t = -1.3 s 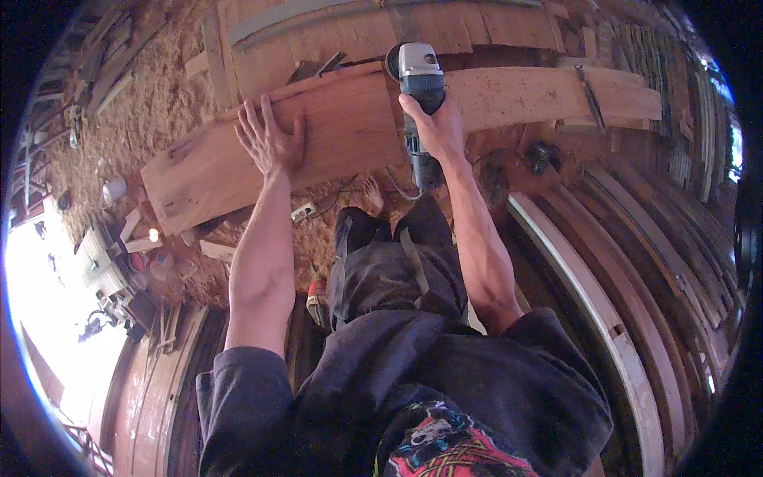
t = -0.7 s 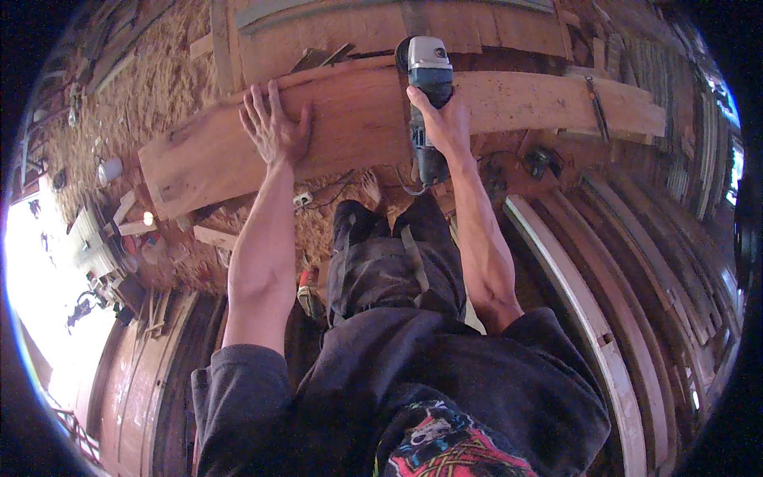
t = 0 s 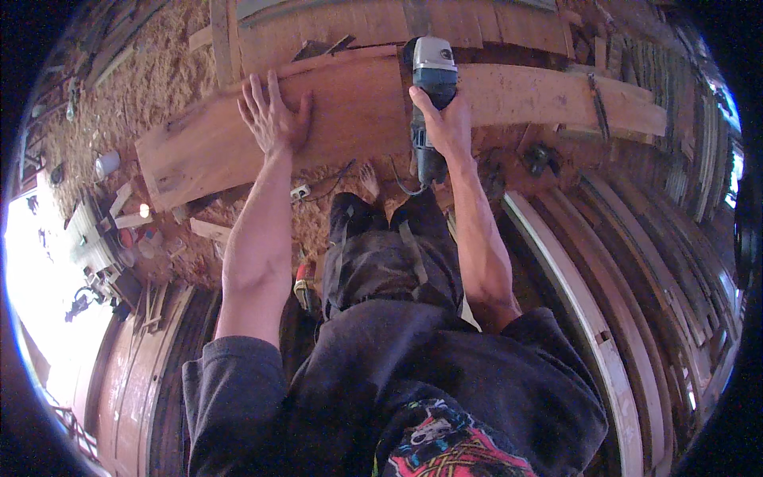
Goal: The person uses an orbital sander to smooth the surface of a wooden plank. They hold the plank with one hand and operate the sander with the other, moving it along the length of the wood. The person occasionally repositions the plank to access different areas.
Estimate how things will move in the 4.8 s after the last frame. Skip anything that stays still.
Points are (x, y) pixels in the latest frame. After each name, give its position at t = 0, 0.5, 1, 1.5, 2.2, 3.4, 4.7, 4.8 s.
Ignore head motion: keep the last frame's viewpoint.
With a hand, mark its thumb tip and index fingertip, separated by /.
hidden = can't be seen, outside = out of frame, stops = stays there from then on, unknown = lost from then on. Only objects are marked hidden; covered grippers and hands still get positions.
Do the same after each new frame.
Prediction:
teal and silver electric sander: (433, 100) (429, 112) (429, 115) (439, 121) (433, 131) (435, 151) (434, 172) (442, 171)
right hand: (410, 92)/(423, 97) (408, 105)/(432, 106) (408, 110)/(435, 110) (415, 118)/(439, 121) (416, 128)/(439, 128) (414, 149)/(442, 147) (412, 175)/(442, 169) (418, 173)/(444, 168)

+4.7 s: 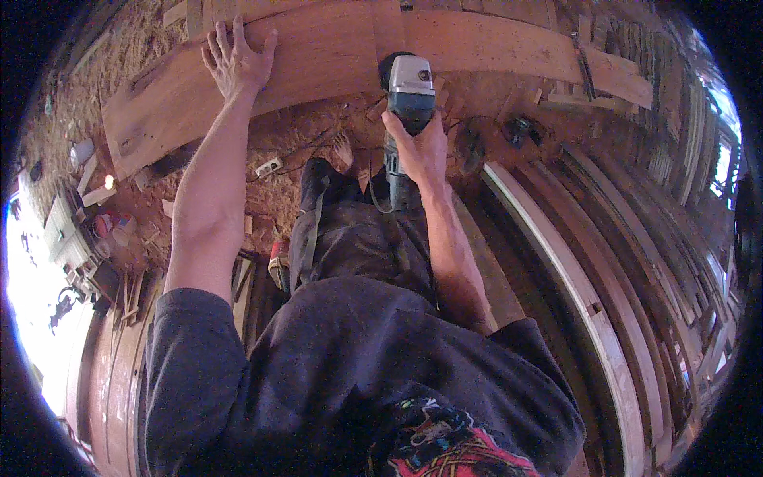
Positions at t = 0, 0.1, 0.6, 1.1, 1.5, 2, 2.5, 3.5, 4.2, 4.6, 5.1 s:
teal and silver electric sander: (409, 117) (417, 116) (407, 121) (436, 128) (504, 168) (529, 183) (531, 196) (529, 182) (479, 137) (421, 126) (418, 124)
wide reddish wooden plank: hidden (248, 71) (246, 71) (250, 68) (248, 64) (241, 63) (239, 52) (245, 42) (253, 69) (253, 71) hidden
right hand: (385, 118)/(418, 116) (391, 116)/(420, 115) (387, 122)/(416, 119) (416, 123)/(437, 124) (509, 159)/(508, 160) (536, 172)/(529, 172) (541, 189)/(535, 185) (539, 174)/(529, 174) (467, 135)/(472, 129) (401, 130)/(420, 123) (397, 128)/(417, 125)

